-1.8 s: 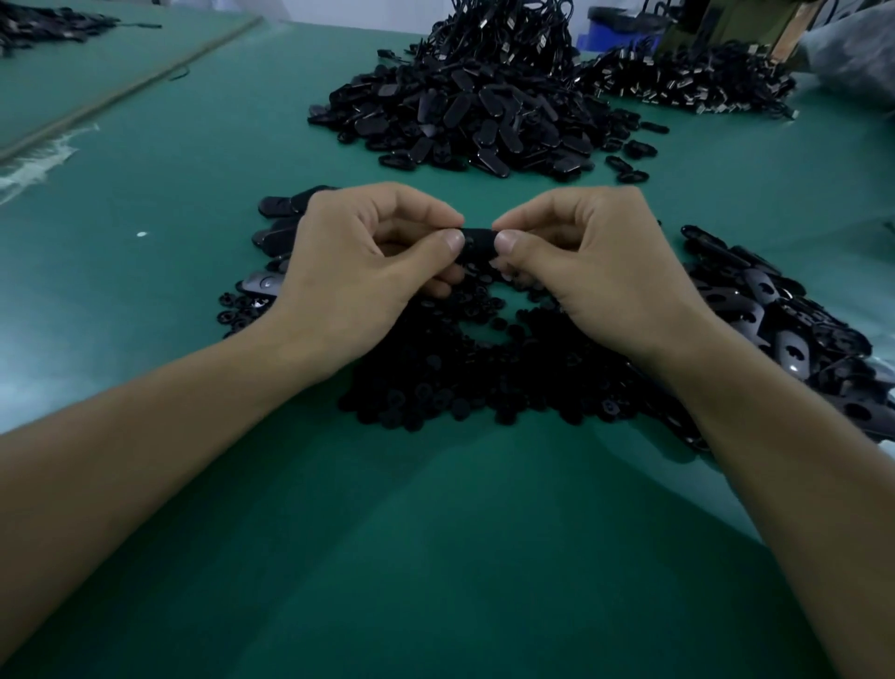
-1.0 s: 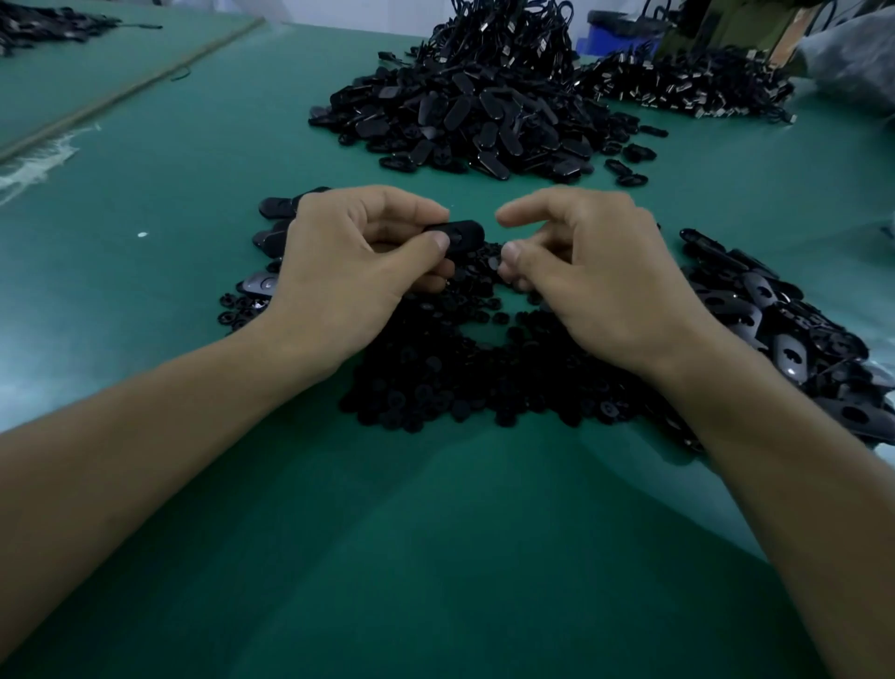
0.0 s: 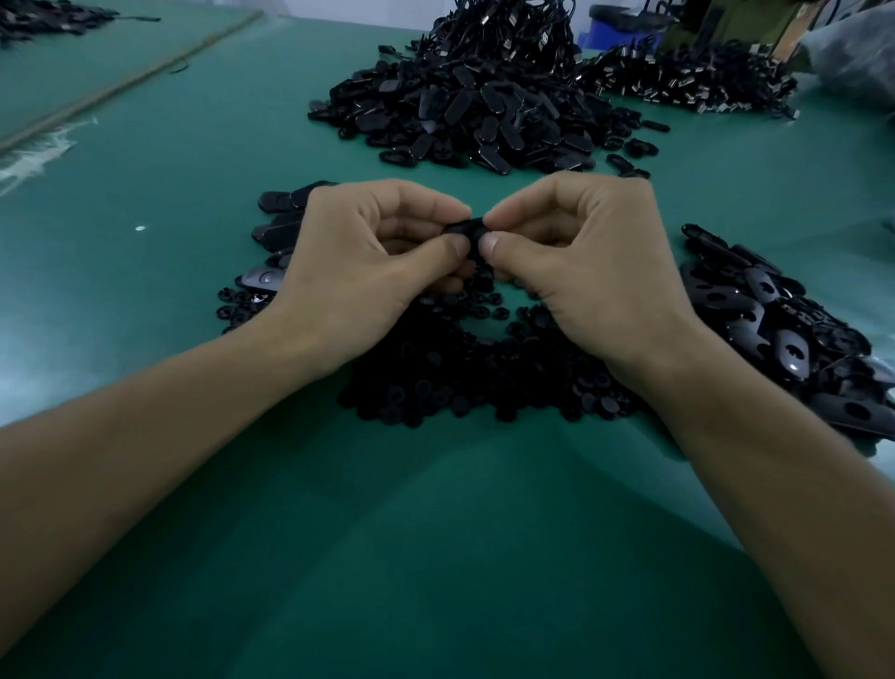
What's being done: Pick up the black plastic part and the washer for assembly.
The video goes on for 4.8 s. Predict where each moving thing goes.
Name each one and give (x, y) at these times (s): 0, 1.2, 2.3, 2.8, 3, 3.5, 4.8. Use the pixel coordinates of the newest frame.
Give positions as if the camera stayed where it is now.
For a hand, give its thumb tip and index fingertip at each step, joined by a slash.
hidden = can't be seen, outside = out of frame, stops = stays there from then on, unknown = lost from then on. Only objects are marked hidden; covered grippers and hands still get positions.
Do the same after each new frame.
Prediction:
black oval plastic part: (467, 234) (467, 241) (424, 218) (383, 226) (387, 231) hidden hidden
black oval plastic part: hidden hidden hidden (567, 253) (571, 255) (511, 238) (446, 171)
left hand: (464, 246)/(466, 225) (478, 257)/(462, 221) (426, 217)/(426, 194) (398, 206)/(399, 195) (399, 212)/(395, 194) (465, 215)/(466, 201) (421, 171)/(425, 153)
right hand: (480, 238)/(486, 226) (484, 251)/(486, 240) (563, 245)/(537, 199) (581, 255)/(561, 248) (568, 256)/(565, 241) (525, 228)/(501, 227) (489, 290)/(486, 292)

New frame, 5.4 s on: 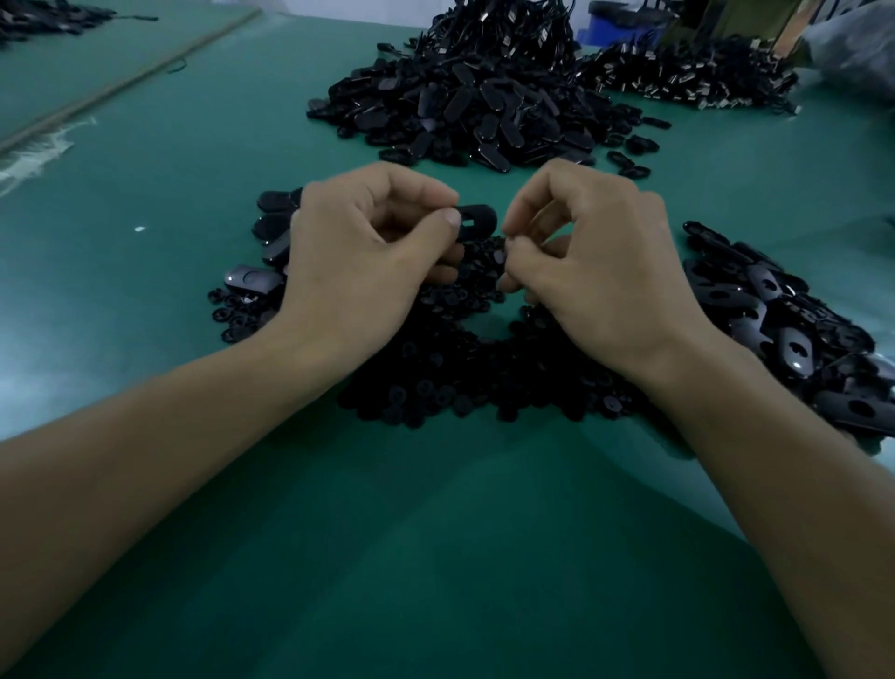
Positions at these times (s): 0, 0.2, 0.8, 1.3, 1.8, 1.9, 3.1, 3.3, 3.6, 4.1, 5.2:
black oval plastic part: (467, 223) (466, 220) (459, 227) (461, 227) (475, 233) (475, 232) (469, 220) (459, 223) (462, 227) (466, 234) (465, 242)
small black washer: (505, 239) (502, 240) (489, 237) (477, 228) hidden hidden hidden hidden hidden hidden hidden
left hand: (454, 214)/(454, 207) (451, 214)/(451, 210) (451, 231)/(446, 219) (454, 235)/(449, 221) (468, 248)/(464, 225) (469, 248)/(464, 224) (471, 245)/(462, 220) (466, 243)/(456, 219) (449, 237)/(452, 223) (469, 243)/(460, 209) (458, 245)/(450, 225)
right hand: (514, 240)/(509, 237) (510, 246)/(505, 237) (479, 256)/(486, 233) (492, 246)/(476, 226) (487, 226)/(486, 178) (486, 229)/(482, 189) (482, 215)/(492, 210) (484, 225)/(467, 218) (472, 235)/(437, 219) (483, 236)/(479, 217) (496, 239)/(478, 222)

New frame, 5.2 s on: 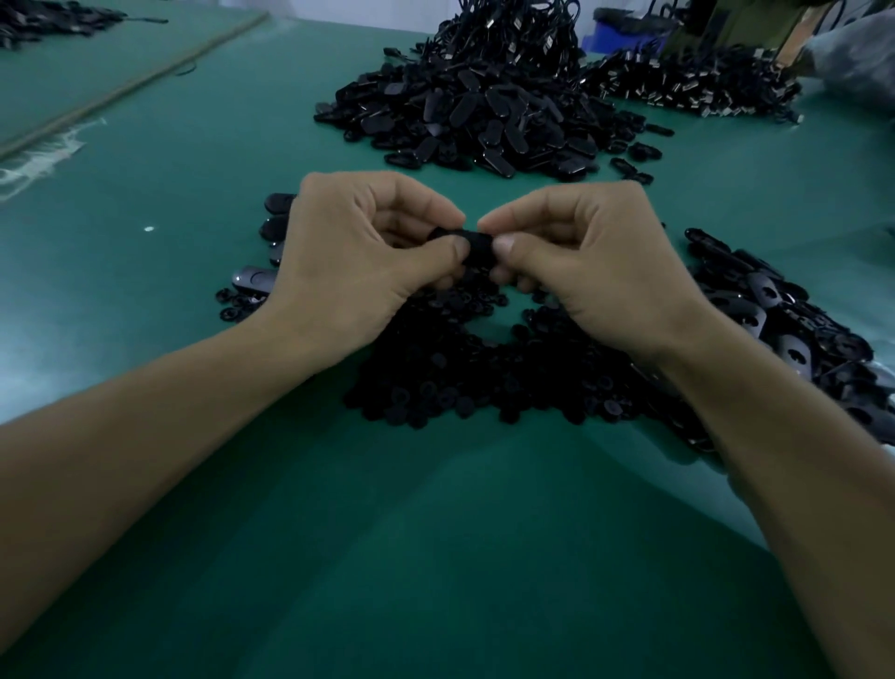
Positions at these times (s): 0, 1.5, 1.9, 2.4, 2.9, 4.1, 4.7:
black oval plastic part: hidden (498, 250) (490, 223) (457, 203) (472, 213) (479, 238) (486, 243)
left hand: (462, 249)/(455, 229) (473, 246)/(482, 237) (478, 223)/(468, 193) (457, 228)/(474, 183) (457, 233)/(467, 208) (462, 248)/(470, 227) (474, 258)/(485, 233)
right hand: (500, 243)/(482, 227) (511, 245)/(515, 222) (506, 236)/(513, 231) (495, 277)/(493, 273) (480, 288)/(490, 300) (510, 241)/(510, 225) (499, 249)/(512, 237)

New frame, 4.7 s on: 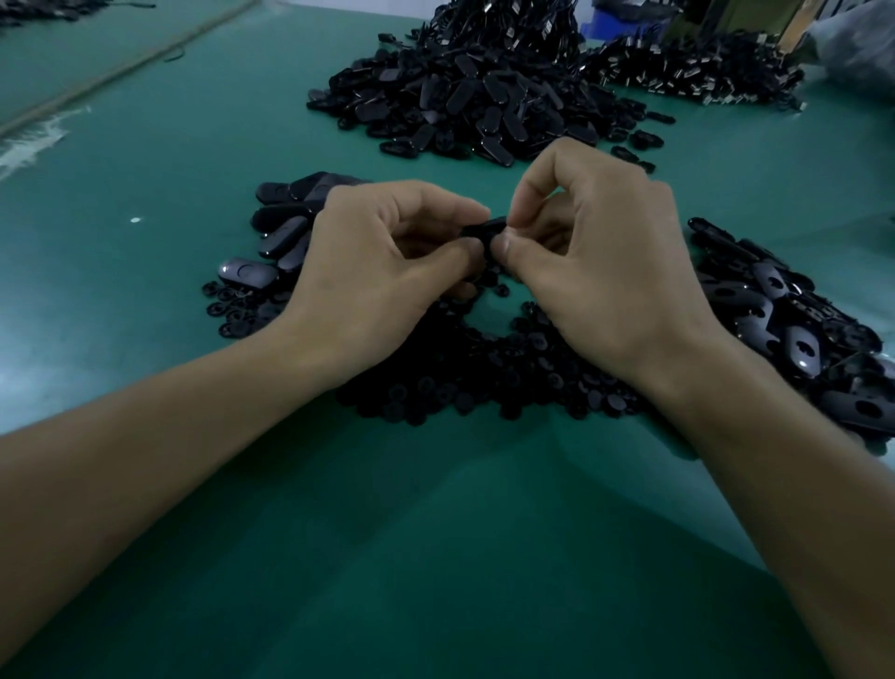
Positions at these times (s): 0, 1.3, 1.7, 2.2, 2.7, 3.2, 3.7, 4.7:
black oval plastic part: (485, 232) (472, 228) (473, 227) (468, 234) (404, 187) (353, 199) hidden hidden
black oval plastic part: hidden hidden hidden hidden hidden (568, 272) (523, 227) (492, 220)
left hand: (473, 248)/(484, 222) (477, 241)/(474, 208) (477, 245)/(471, 215) (470, 246)/(461, 227) (409, 161)/(415, 130) (383, 182)/(381, 168) (464, 197)/(465, 217) (473, 213)/(470, 208)
right hand: (499, 239)/(513, 226) (487, 236)/(481, 221) (486, 231)/(483, 221) (483, 242)/(477, 234) (563, 268)/(564, 258) (606, 274)/(563, 250) (542, 221)/(541, 241) (509, 221)/(508, 210)

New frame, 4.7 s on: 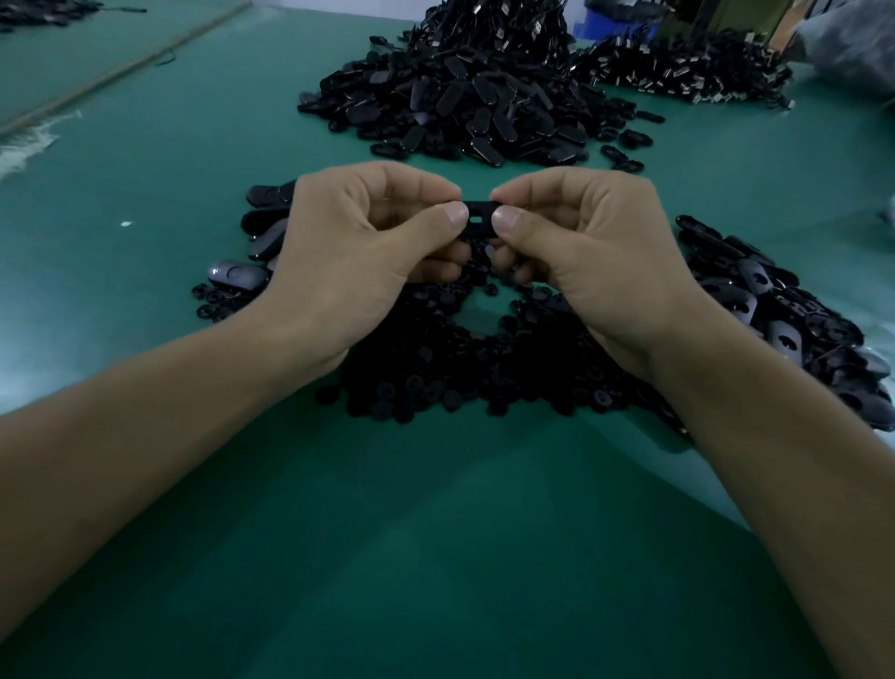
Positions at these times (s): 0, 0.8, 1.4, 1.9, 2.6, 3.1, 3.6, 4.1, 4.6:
black oval plastic part: (478, 220) (454, 219) (460, 217) (459, 216) (458, 210) (429, 200) (452, 213) (458, 216) (462, 229)
left hand: (459, 213)/(455, 208) (434, 214)/(440, 203) (452, 216)/(450, 202) (451, 214)/(450, 202) (454, 220)/(449, 205) (435, 202)/(431, 185) (459, 221)/(447, 196) (463, 230)/(453, 203) (464, 240)/(454, 218)
right hand: (495, 221)/(493, 210) (492, 256)/(488, 274) (473, 198)/(469, 213) (467, 194)/(465, 221) (465, 204)/(460, 235) (450, 212)/(436, 231) (478, 223)/(471, 211) (478, 229)/(478, 220) (477, 230)/(478, 232)

